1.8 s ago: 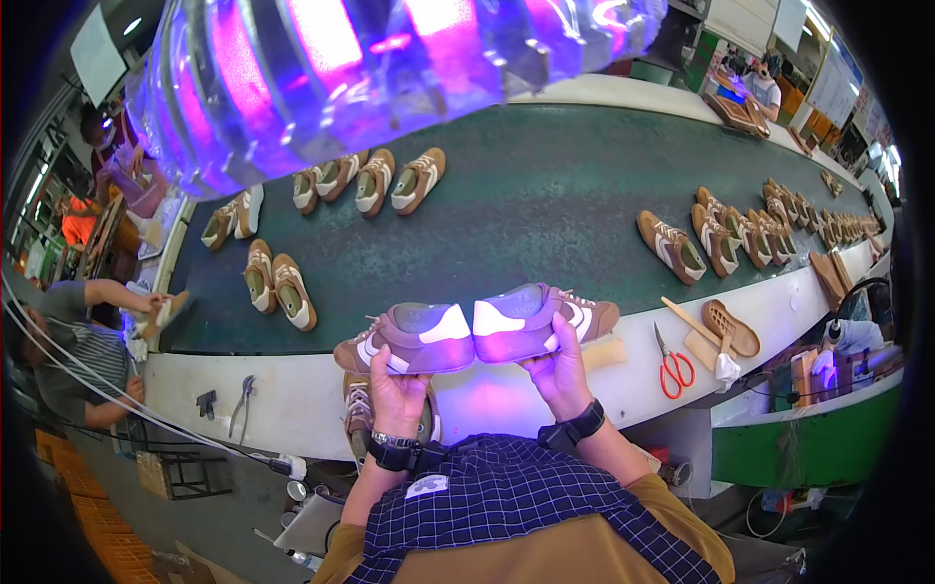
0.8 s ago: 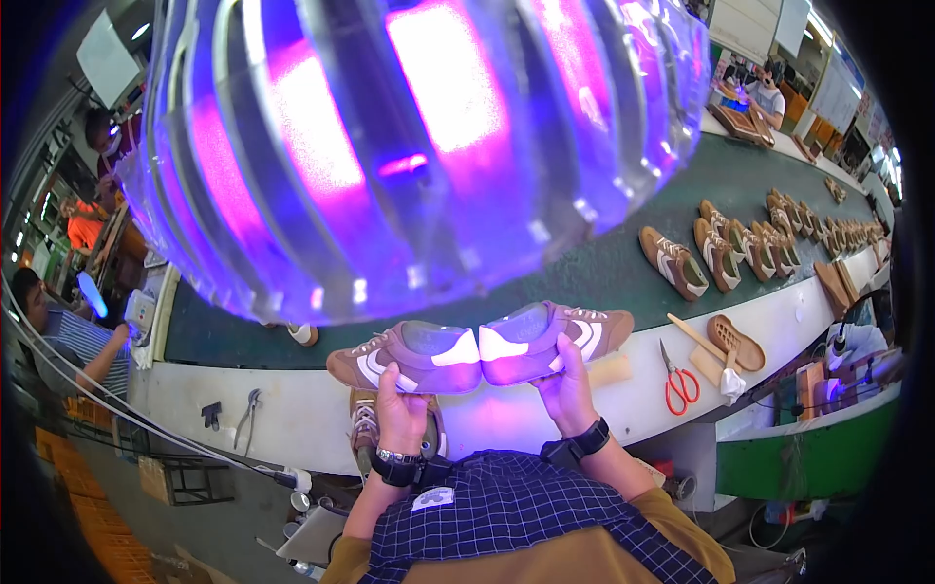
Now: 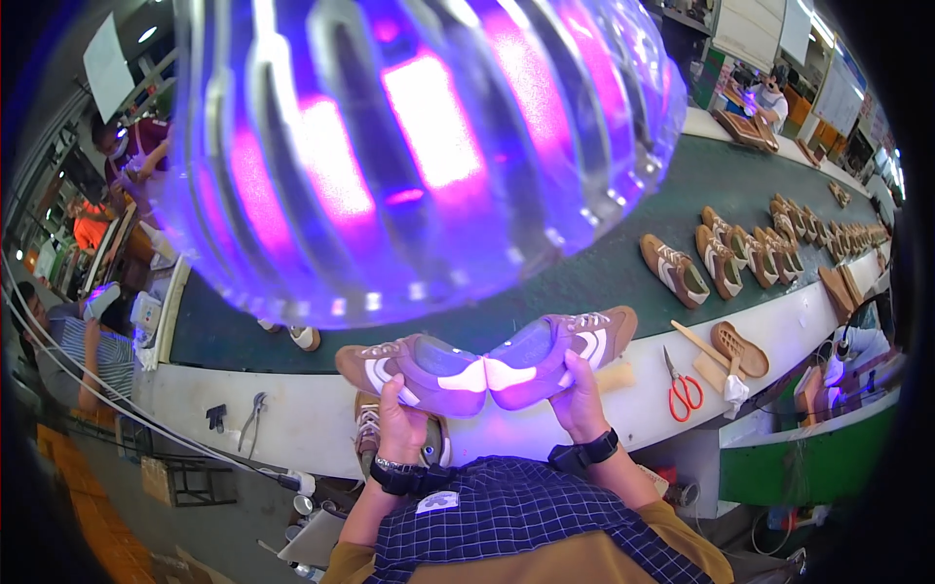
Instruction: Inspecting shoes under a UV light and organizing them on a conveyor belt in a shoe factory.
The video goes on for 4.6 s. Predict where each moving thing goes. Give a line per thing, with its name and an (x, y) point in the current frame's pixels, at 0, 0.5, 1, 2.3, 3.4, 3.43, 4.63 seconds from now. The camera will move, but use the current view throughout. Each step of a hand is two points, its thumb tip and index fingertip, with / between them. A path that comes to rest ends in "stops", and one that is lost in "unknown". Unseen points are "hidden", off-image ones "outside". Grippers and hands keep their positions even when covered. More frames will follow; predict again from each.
brown sneaker with white stripes: (415, 375) (373, 339) (343, 310) stops
brown sneaker with white stripes: (557, 355) (549, 383) (486, 199) stops
brown sneaker with white stripes: (673, 270) (673, 270) (673, 270) (638, 281) (469, 400) (468, 402) (469, 394)
left hand: (397, 374)/(406, 357) (347, 336)/(348, 333) (408, 404)/(406, 398) (438, 423)/(401, 404) (390, 458)/(362, 436) (389, 456)/(361, 434) (410, 435)/(379, 430)
right hand: (571, 353)/(556, 337) (576, 369)/(547, 365) (516, 186)/(493, 185) (643, 293)/(642, 291) (460, 430)/(490, 407) (457, 430)/(488, 409) (621, 313)/(627, 311)

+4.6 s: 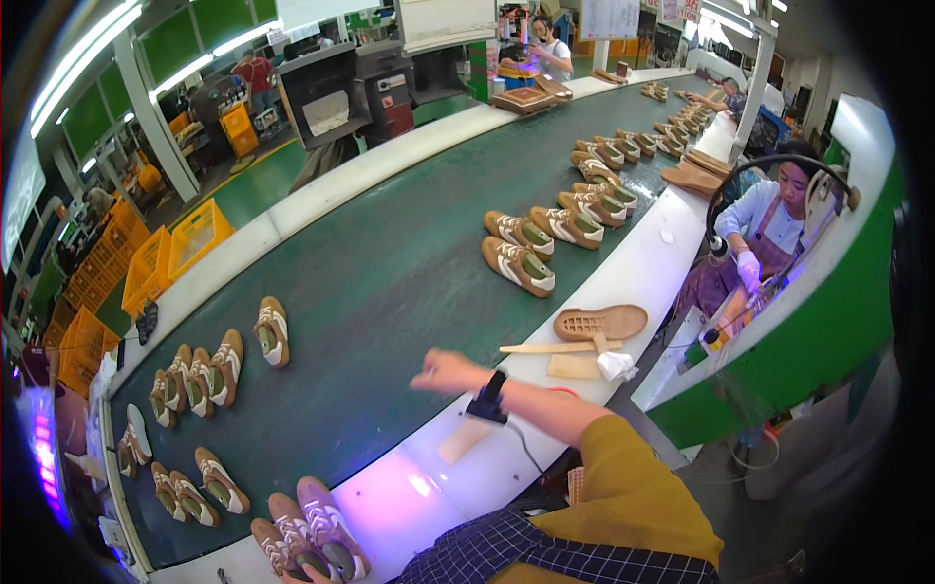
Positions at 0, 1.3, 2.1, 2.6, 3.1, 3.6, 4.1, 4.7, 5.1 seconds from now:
brown sneaker with white stripes: (519, 266) (440, 345) (365, 498) (364, 496) (365, 500) (365, 500) (371, 494) (365, 471) (340, 509)
brown sneaker with white stripes: (520, 234) (520, 234) (520, 234) (520, 234) (520, 234) (512, 238) (502, 259) (414, 431) (375, 480)
left hand: (305, 561)/(283, 565) (311, 534)/(286, 548) (354, 525)/(318, 515) (368, 527)/(335, 514) (389, 532)/(344, 512) (402, 538)/(362, 531) (401, 520)/(358, 512) (383, 519)/(355, 479) (370, 560)/(330, 509)
right hand: (418, 384)/(432, 373) (450, 346)/(447, 346) (376, 527)/(391, 501) (385, 532)/(386, 508) (477, 304)/(484, 303) (526, 251)/(534, 239) (512, 270)/(512, 269) (476, 439)/(428, 412) (445, 493)/(403, 451)

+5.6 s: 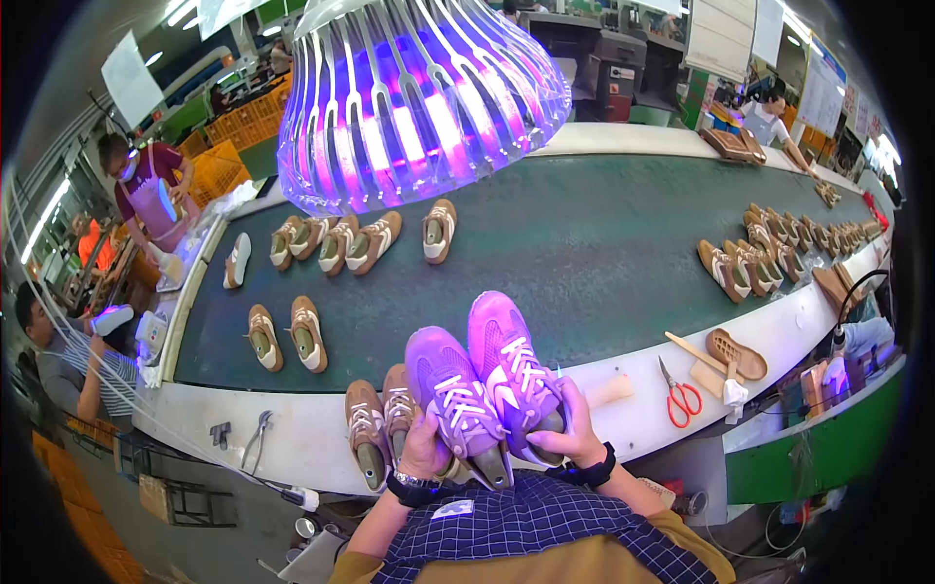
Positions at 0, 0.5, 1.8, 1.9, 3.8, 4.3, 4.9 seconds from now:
brown sneaker with white stripes: (456, 403) (465, 413) (455, 386) (456, 386) (352, 343) stops
brown sneaker with white stripes: (516, 377) (535, 401) (579, 367) (580, 367) (568, 383) (485, 218) (485, 218)
left hand: (429, 412)/(447, 385) (447, 427)/(472, 396) (416, 392)/(425, 371) (417, 391)/(427, 371) (399, 385)/(397, 379) (466, 425)/(444, 404) (470, 430)/(444, 403)
right hand: (533, 440)/(539, 386) (569, 424)/(526, 395) (598, 360)/(584, 350) (598, 359)/(585, 350) (587, 367)/(561, 368) (506, 270)/(500, 278) (706, 301)/(700, 304)

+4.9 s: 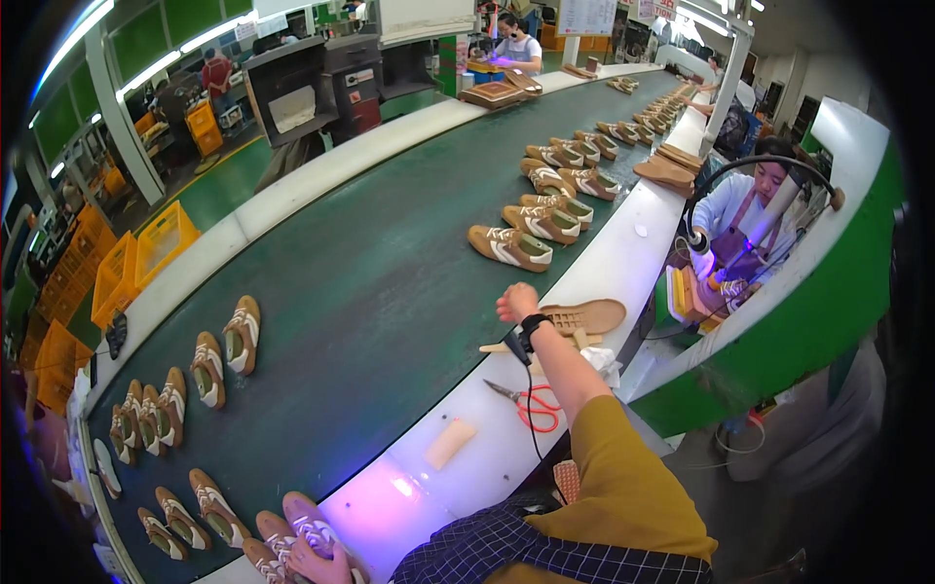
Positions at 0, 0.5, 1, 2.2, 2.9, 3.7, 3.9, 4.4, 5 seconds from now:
brown sneaker with white stripes: (510, 247) (507, 248) (502, 265) (344, 527) stops
brown sneaker with white stripes: (542, 222) (542, 222) (542, 222) (542, 222) (533, 228) (533, 238) (515, 256) (371, 466) (353, 530)
left hand: (336, 547)/(300, 536) (337, 549)/(296, 539) (335, 548)/(300, 541) (336, 545)/(306, 538) (326, 541)/(290, 530) (330, 551)/(299, 549) (338, 555)/(306, 551) (327, 563)/(299, 561) (330, 581)/(290, 574)
right hand: (509, 287)/(503, 293) (524, 252)/(533, 243) (506, 278)/(519, 271) (398, 444)/(402, 428) (559, 236)/(566, 230) (542, 253)/(550, 239) (523, 261)/(525, 260) (402, 466)/(398, 441) (375, 530)/(388, 495)

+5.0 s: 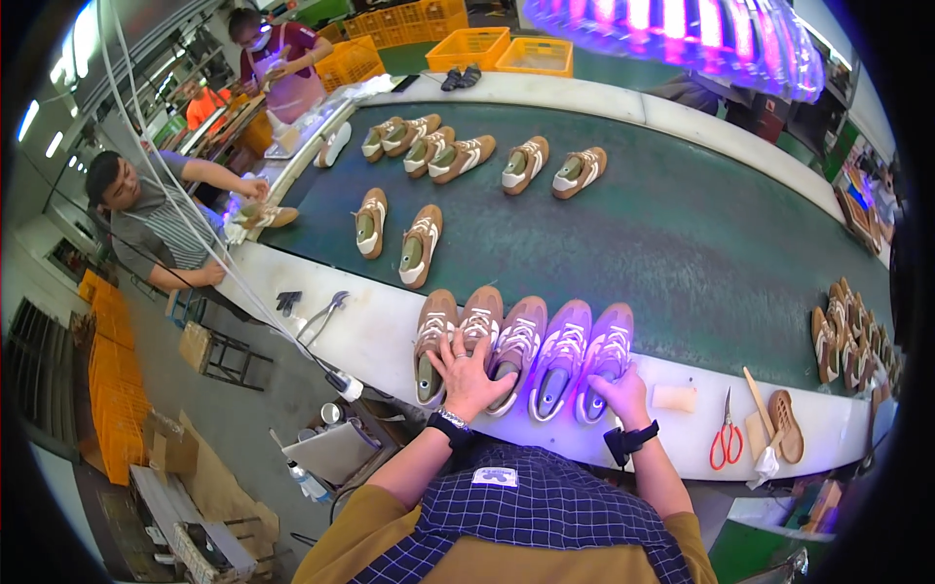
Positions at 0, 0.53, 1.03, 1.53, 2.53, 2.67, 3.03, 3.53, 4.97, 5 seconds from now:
brown sneaker with white stripes: (605, 361) (584, 374) (543, 377) stops
left hand: (511, 373)/(489, 337) (498, 389)/(483, 344) (435, 371)/(421, 326) (454, 324)/(467, 287) unknown
right hand: (592, 380)/(621, 370) (566, 384)/(596, 384) (500, 376)/(530, 361) (594, 416)/(608, 413) (669, 406)/(681, 398) (668, 393)/(678, 385) (651, 399)/(659, 395) (771, 408)/(766, 412) unknown

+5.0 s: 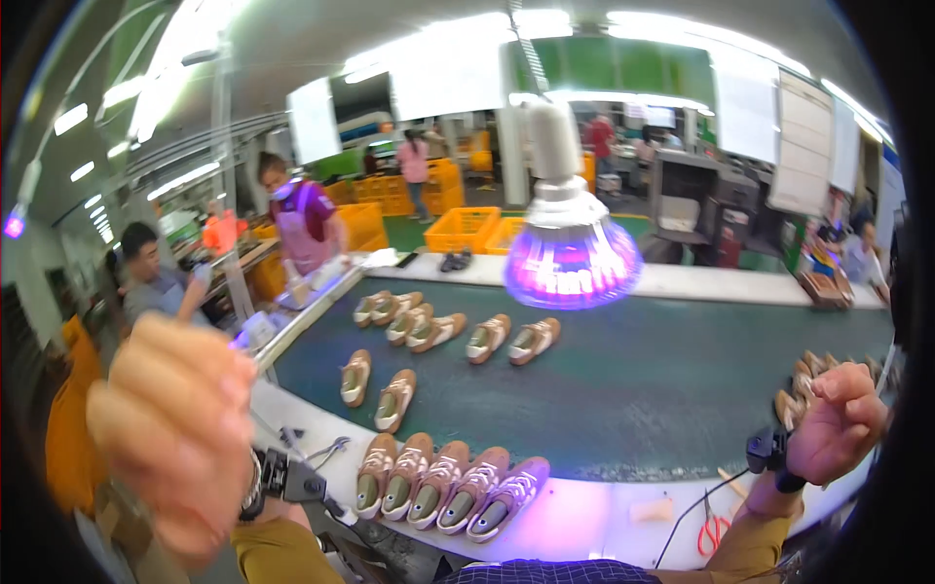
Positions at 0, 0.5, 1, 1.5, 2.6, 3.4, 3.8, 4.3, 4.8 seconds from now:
black cord loop with blue beads: hidden hidden hidden hidden hidden outside outside (635, 566) (525, 509)
left hand: (218, 582)/(201, 467) (487, 528)/(535, 489) (565, 520)/(576, 503) (533, 489)/(534, 480) (483, 547)/(491, 535) (479, 544)/(489, 533) (496, 546)/(510, 534) (617, 567)/(651, 539) (530, 485)/(518, 500)
right hand: (850, 440)/(843, 403) (733, 552)/(747, 517) unknown

